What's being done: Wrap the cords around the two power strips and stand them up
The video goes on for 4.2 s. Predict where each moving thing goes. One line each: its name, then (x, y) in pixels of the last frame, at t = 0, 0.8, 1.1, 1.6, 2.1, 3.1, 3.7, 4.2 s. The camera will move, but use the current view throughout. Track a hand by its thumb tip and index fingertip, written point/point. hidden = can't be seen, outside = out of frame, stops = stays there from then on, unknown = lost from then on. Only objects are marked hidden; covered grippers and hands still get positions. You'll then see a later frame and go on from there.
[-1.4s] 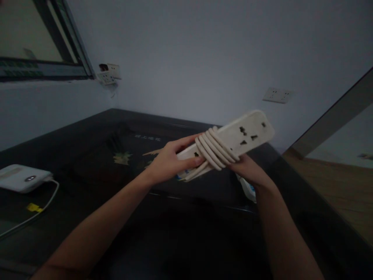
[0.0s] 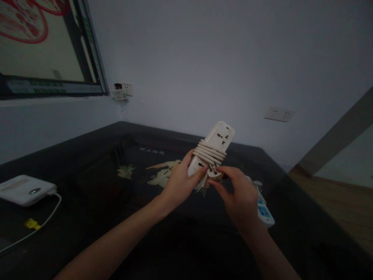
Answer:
cream power strip with wrapped cord: (211, 152) (223, 158) (221, 157) (219, 158) (218, 155) (209, 149) (217, 155) (223, 152)
left hand: (208, 168)/(204, 153) (221, 192)/(219, 159) (217, 185)/(214, 160) (215, 186)/(211, 163) (211, 170)/(212, 158) (200, 154)/(206, 156) (209, 162)/(211, 155) (205, 174)/(211, 154)
right hand: (212, 179)/(215, 171) (223, 190)/(231, 172) (221, 189)/(228, 171) (217, 190)/(216, 174) (221, 190)/(220, 174) (233, 187)/(249, 168) (220, 189)/(211, 174) (231, 198)/(225, 181)

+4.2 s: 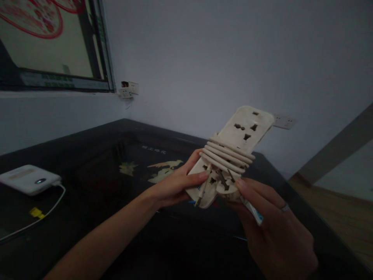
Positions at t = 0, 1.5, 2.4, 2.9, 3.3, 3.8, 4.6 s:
cream power strip with wrapped cord: (228, 155) (224, 155) (224, 154) (223, 155) (221, 154) (218, 152) (218, 158)
left hand: (211, 175)/(215, 156) (223, 181)/(210, 143) (232, 200)/(206, 139) (229, 190)/(207, 143) (228, 188)/(206, 141) (224, 184)/(203, 142) (222, 177)/(212, 152)
right hand: (234, 199)/(231, 182) (237, 192)/(235, 174) (235, 192)/(231, 178) (230, 188)/(234, 175) (229, 188)/(233, 178) (232, 188)/(236, 177) (227, 186)/(232, 175)

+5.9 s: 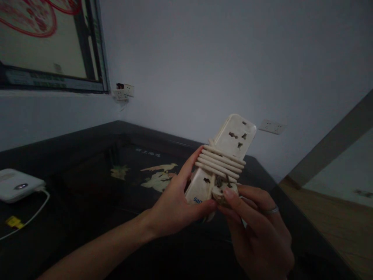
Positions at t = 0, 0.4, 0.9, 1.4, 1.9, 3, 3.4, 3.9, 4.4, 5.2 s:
cream power strip with wrapped cord: (220, 163) (223, 166) (226, 168) (226, 169) (212, 169) (214, 171) (213, 169) (214, 170) (214, 171) (213, 168)
left hand: (221, 205)/(203, 148) (220, 205)/(206, 155) (220, 207)/(214, 163) (215, 195)/(212, 166) (203, 171)/(213, 166) (203, 183)/(211, 159) (204, 178)/(211, 159) (203, 175)/(215, 174) (205, 174)/(224, 180) (210, 175)/(217, 174)
right hand: (228, 204)/(221, 193) (227, 206)/(220, 194) (227, 208)/(221, 195) (224, 204)/(218, 200) (213, 202)/(209, 201) (213, 206)/(207, 215) (214, 203)/(205, 206) (219, 206)/(205, 195) (222, 201)/(206, 192) (223, 200)/(207, 184)

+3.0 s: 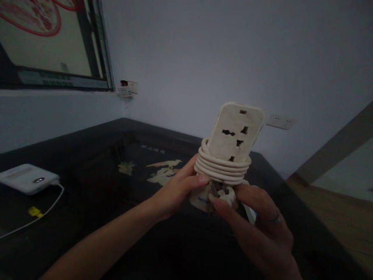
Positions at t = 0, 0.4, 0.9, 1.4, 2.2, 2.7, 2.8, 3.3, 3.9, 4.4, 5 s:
left hand: (212, 177)/(218, 154) (213, 173)/(219, 154) (212, 170)/(223, 168) (213, 168)/(232, 175) (218, 169)/(224, 169) (224, 184)/(218, 162) (225, 187)/(218, 161) (224, 196)/(221, 161) (219, 180)/(217, 164) (216, 170)/(212, 163) (213, 174)/(215, 158)
right hand: (223, 199)/(216, 208) (222, 197)/(214, 200) (228, 201)/(213, 189) (231, 196)/(215, 186) (232, 194)/(215, 178) (235, 196)/(223, 183) (236, 197)/(224, 187) (236, 211)/(247, 189) (229, 210)/(236, 184) (226, 202)/(230, 181) (222, 206)/(229, 185)

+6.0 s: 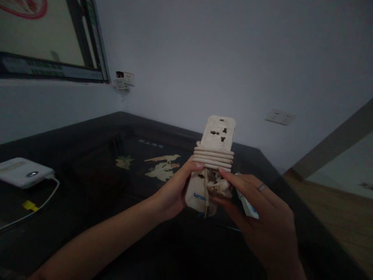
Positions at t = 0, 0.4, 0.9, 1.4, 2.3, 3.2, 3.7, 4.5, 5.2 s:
left hand: (205, 163)/(214, 158) (206, 164)/(214, 157) (213, 164)/(216, 159) (212, 166)/(216, 160) (210, 162)/(207, 147) (212, 172)/(212, 150) (209, 167)/(209, 149) (209, 166)/(205, 149) (207, 168)/(204, 150)
right hand: (218, 193)/(217, 173) (220, 191)/(217, 172) (220, 191)/(216, 172) (220, 193)/(216, 174) (220, 200)/(219, 176) (220, 205)/(217, 181) (212, 202)/(214, 174) (213, 197)/(216, 173) (211, 199)/(217, 175)

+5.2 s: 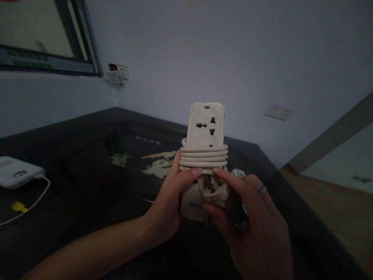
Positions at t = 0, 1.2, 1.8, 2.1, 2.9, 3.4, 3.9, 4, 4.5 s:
cream power strip with wrapped cord: (204, 160) (205, 162) (203, 157) (213, 159) (227, 194) (222, 222) (219, 193) (225, 194) (228, 186)
left hand: (204, 167)/(201, 147) (203, 168)/(201, 152) (205, 168)/(197, 142) (219, 176)/(212, 148) (230, 207)/(228, 177) (213, 200)/(215, 213) (226, 182)/(221, 172) (229, 179)/(227, 175) (228, 169)/(231, 177)
right hand: (208, 200)/(215, 174) (204, 195)/(212, 175) (208, 196)/(218, 176) (220, 189)/(227, 171) (213, 258)/(204, 178) (204, 246)/(207, 194) (215, 184)/(226, 172) (221, 186)/(232, 173) (223, 191)/(236, 177)

